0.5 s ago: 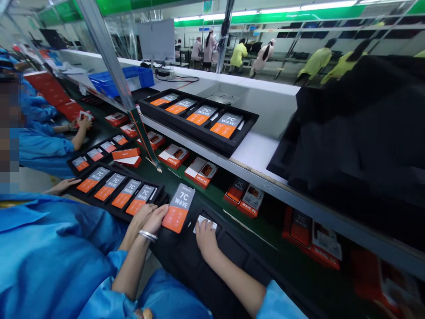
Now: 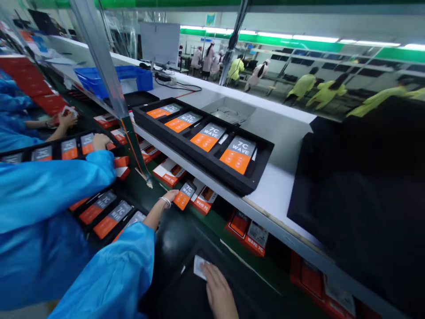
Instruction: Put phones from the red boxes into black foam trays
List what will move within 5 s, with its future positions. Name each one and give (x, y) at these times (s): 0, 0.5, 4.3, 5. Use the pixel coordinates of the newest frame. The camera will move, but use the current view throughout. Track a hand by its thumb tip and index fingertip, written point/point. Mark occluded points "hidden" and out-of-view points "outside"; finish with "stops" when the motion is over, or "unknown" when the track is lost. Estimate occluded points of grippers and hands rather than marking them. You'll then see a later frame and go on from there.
phone in orange-grey 7C Wave sleeve: (185, 194) (201, 199) (260, 249) (260, 249)
small white packet: (201, 267) (228, 226) hidden hidden
left hand: (183, 190)/(183, 192) (202, 189)/(201, 186) (182, 284)/(181, 268) outside/(212, 311)
right hand: (212, 280)/(199, 265) (228, 232)/(225, 220) unknown

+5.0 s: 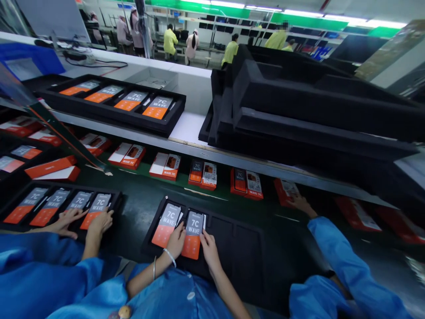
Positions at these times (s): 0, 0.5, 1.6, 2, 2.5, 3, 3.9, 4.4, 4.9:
phone in orange-grey 7C Wave sleeve: (193, 235) (194, 236) (174, 169) (178, 166) stops
phone in orange-grey 7C Wave sleeve: (167, 224) (167, 224) (167, 224) (167, 224) (168, 223) (168, 219) (161, 216) (148, 171) hidden
small white packet: (205, 222) (205, 222) (197, 180) (185, 165) hidden hidden hidden hidden hidden
small white packet: (180, 218) (180, 218) (180, 218) (180, 218) (180, 218) (180, 218) (180, 218) (170, 205) (185, 176)
left hand: (185, 228)/(186, 223) (190, 228)/(194, 233) (175, 163)/(174, 162) (159, 188)/(162, 191) (161, 231)/(157, 221) (167, 230)/(159, 219) (149, 209)/(159, 214) (140, 170)/(144, 175) unknown
right hand: (201, 233)/(199, 229) (204, 230)/(198, 228) (202, 191)/(195, 185) (181, 179)/(182, 178) (174, 227)/(176, 220) (176, 219)/(175, 219) (172, 214)/(169, 213) (174, 210)/(166, 206) (187, 179)/(181, 173)

